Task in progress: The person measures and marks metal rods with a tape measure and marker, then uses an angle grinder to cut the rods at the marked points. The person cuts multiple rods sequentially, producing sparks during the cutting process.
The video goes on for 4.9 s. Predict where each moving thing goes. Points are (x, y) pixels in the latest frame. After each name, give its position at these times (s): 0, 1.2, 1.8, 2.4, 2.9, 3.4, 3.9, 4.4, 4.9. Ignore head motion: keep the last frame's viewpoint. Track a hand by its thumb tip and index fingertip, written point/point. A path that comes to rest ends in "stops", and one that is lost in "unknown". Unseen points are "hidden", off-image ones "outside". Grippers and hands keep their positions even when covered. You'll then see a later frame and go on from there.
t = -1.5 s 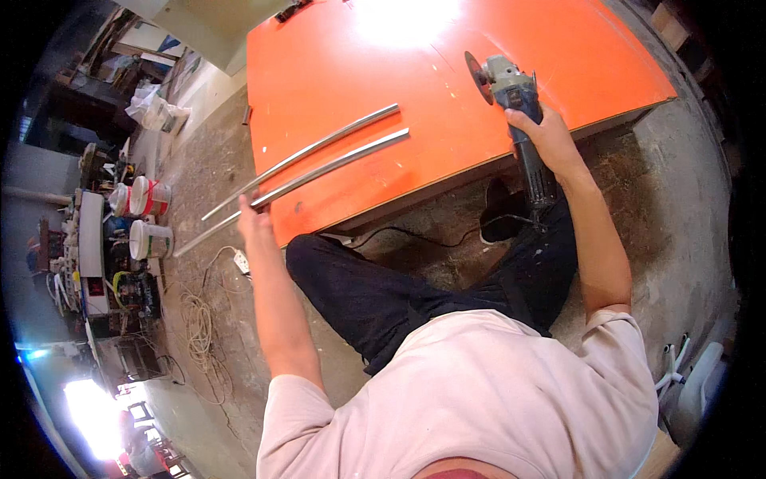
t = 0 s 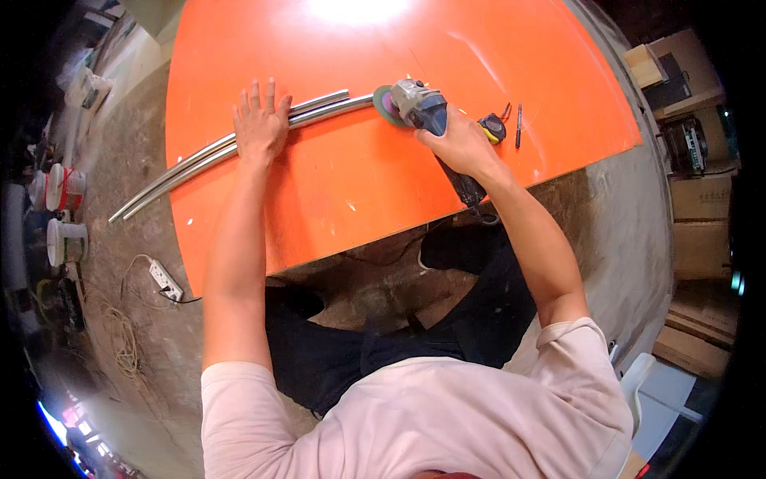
angle grinder with green disc: (436, 129) (500, 120) (479, 115) (435, 76) (439, 76) stops
pair of long shiny metal rods: (239, 141) (252, 108) (230, 120) (230, 120) (230, 120) (230, 120) (230, 120) (215, 134) (161, 264)
left hand: (288, 98)/(268, 79) (267, 64)/(256, 71) (486, 168)/(466, 171) (446, 103)/(434, 120) (453, 116)/(414, 131) (191, 327)/(184, 312) (207, 339)/(199, 327) (244, 321)/(241, 337) (224, 339)/(244, 335)
right hand: (422, 133)/(445, 115) (522, 93)/(484, 99) (487, 99)/(451, 105) (486, 95)/(466, 103) (483, 99)/(463, 105) (472, 106)/(463, 119) (438, 242)/(438, 230) (268, 123)/(252, 103) (233, 265)/(247, 228)

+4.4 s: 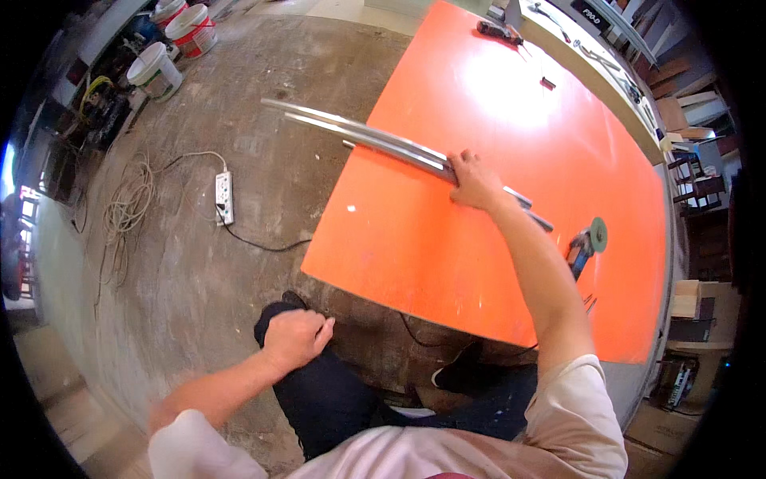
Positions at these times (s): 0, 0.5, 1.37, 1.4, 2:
pair of long shiny metal rods: (413, 153) (316, 232) (143, 122) (150, 124) (190, 173)
left hand: (331, 326)/(314, 334) (316, 335)/(325, 337) (139, 100)/(138, 99) (140, 103)/(141, 102) (152, 152)/(161, 151)
right hand: (459, 188)/(458, 159) (444, 318)/(462, 296) (211, 72)/(236, 100) (239, 73)/(258, 100) (354, 161)/(358, 165)

